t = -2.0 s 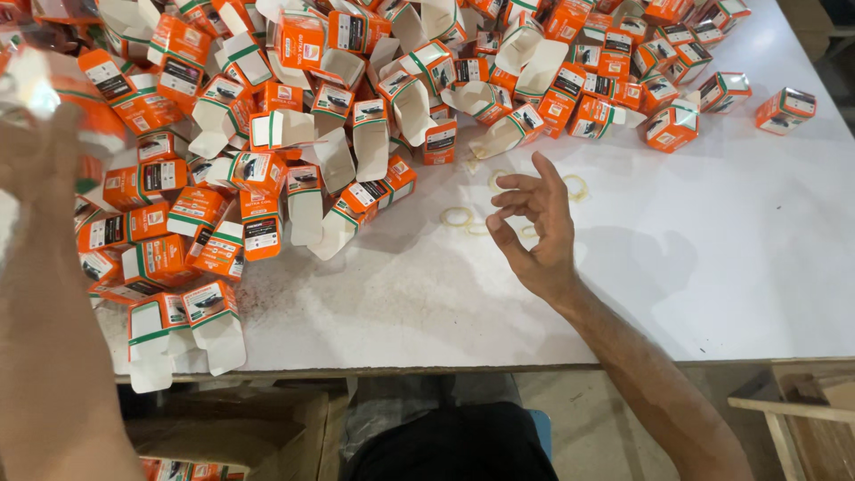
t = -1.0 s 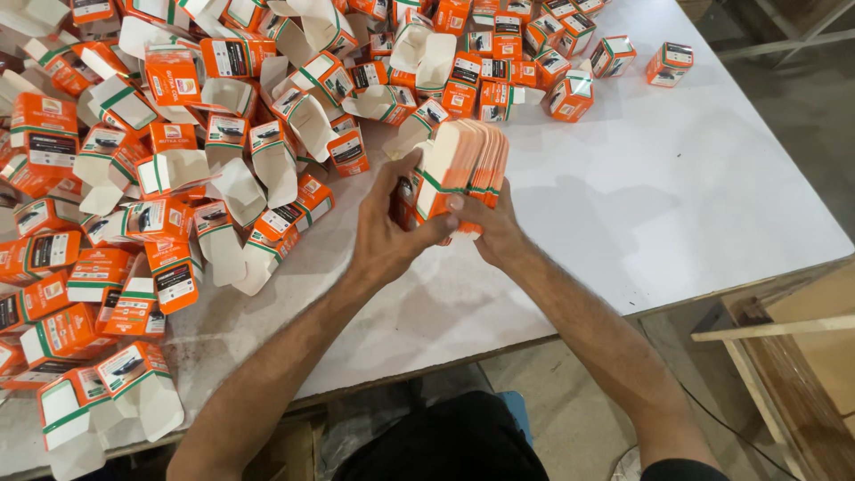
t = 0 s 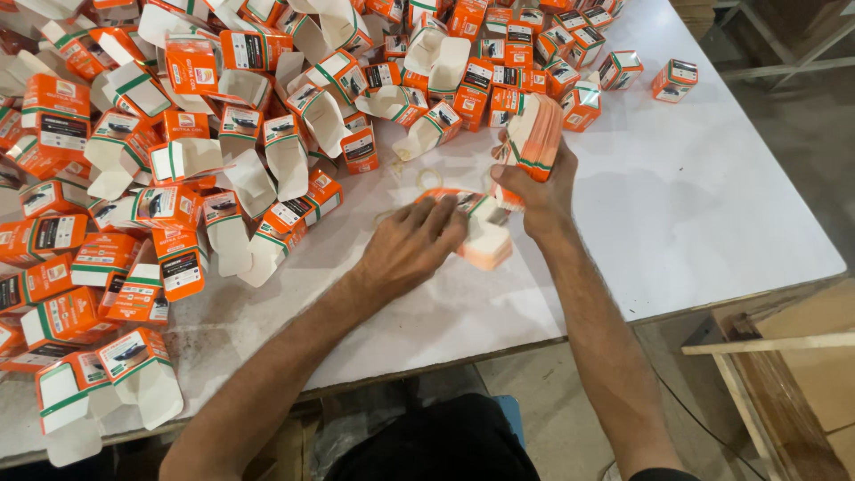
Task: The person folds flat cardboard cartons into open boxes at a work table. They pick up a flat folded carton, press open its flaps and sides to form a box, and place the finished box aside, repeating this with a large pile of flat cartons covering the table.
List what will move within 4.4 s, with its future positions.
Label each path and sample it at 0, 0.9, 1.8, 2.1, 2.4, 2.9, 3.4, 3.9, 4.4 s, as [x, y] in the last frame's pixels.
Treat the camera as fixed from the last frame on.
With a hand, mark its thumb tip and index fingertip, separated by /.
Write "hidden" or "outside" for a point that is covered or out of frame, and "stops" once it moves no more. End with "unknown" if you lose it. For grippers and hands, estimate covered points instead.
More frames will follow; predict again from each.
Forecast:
stack of flat orange cartons: [461, 224] [381, 144] [447, 209] [438, 199] [468, 185] [476, 174] [487, 175] [469, 186] [483, 178]
smaller stack of flat orange cartons: [532, 144] [535, 177] stops
orange and white carton: hidden hidden hidden hidden hidden [448, 205] [436, 192] [422, 200] [440, 201]
left hand: [439, 230]/[448, 207] [392, 175]/[377, 137] [435, 219]/[447, 181] [433, 213]/[397, 146] [431, 202]/[426, 174] [420, 197]/[417, 169] [424, 200]/[399, 173] [394, 190]/[390, 159] [419, 201]/[418, 185]
right hand: [504, 164]/[513, 129] [484, 160]/[511, 100] [436, 245]/[419, 200] [422, 241]/[415, 201] [452, 215]/[436, 193] [469, 203]/[437, 181] [452, 218]/[447, 179] [418, 235]/[442, 174] [457, 215]/[438, 175]

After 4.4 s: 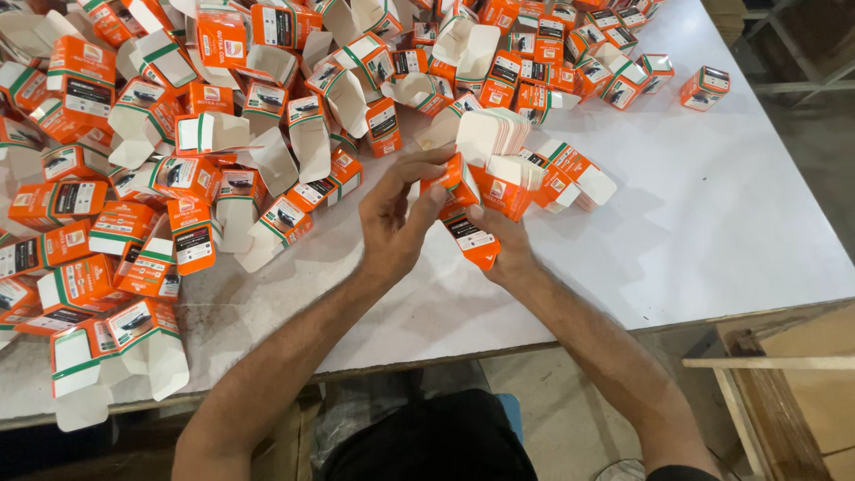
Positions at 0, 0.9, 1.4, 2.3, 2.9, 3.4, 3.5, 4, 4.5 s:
stack of flat orange cartons: [502, 174] [481, 188] [494, 167] [501, 170] [482, 172] [487, 174] [495, 172] [504, 174] [513, 172]
orange and white carton: [460, 194] [145, 94] [155, 136] stops
orange and white carton: hidden hidden [467, 197] [453, 193] [207, 9] [91, 22] stops
left hand: [437, 192]/[438, 176] [452, 191]/[440, 159] [430, 185]/[427, 163] [434, 178]/[433, 168] [403, 159]/[372, 117] [447, 194]/[437, 156] [448, 200]/[432, 158] [430, 188]/[427, 162] [447, 193]/[435, 184]
right hand: [474, 209]/[456, 167] [464, 229]/[449, 180] [486, 204]/[454, 168] [474, 209]/[457, 172] [461, 225]/[451, 170] [474, 214]/[454, 175] [463, 214]/[461, 173] [456, 222]/[464, 164] [466, 209]/[471, 162]

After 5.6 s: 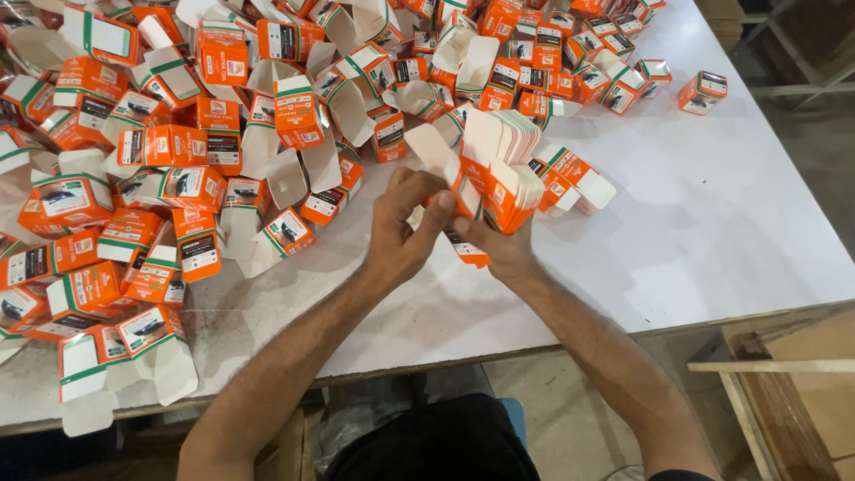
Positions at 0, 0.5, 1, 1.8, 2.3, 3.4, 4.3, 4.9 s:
stack of flat orange cartons: [502, 174] [505, 176] [506, 172] [496, 180] [494, 184] [478, 195] [489, 192] [508, 177]
orange and white carton: hidden hidden hidden [458, 203] [451, 204] hidden [275, 26] [275, 26]
orange and white carton: hidden hidden hidden hidden hidden hidden [446, 209] [466, 199]
left hand: [445, 201]/[437, 175] [442, 195]/[441, 180] [430, 180]/[415, 172] [450, 206]/[444, 165] [434, 193]/[416, 154] [460, 205]/[457, 177] [435, 196]/[417, 160] [450, 204]/[446, 197]
right hand: [455, 223]/[464, 178] [475, 213]/[457, 175] [456, 215]/[470, 166] [469, 218]/[462, 182] [446, 237]/[461, 176] [474, 225]/[451, 191] [436, 239]/[460, 178] [465, 208]/[467, 174]

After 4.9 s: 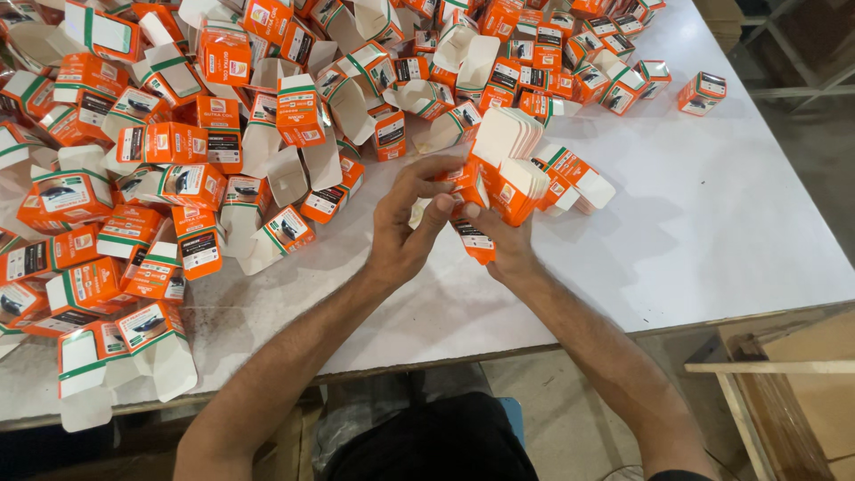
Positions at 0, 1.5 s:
stack of flat orange cartons: [508, 176] [491, 183]
orange and white carton: [465, 198] [85, 77]
left hand: [449, 202]/[445, 196] [432, 187]/[419, 162]
right hand: [464, 207]/[466, 173] [439, 231]/[472, 166]

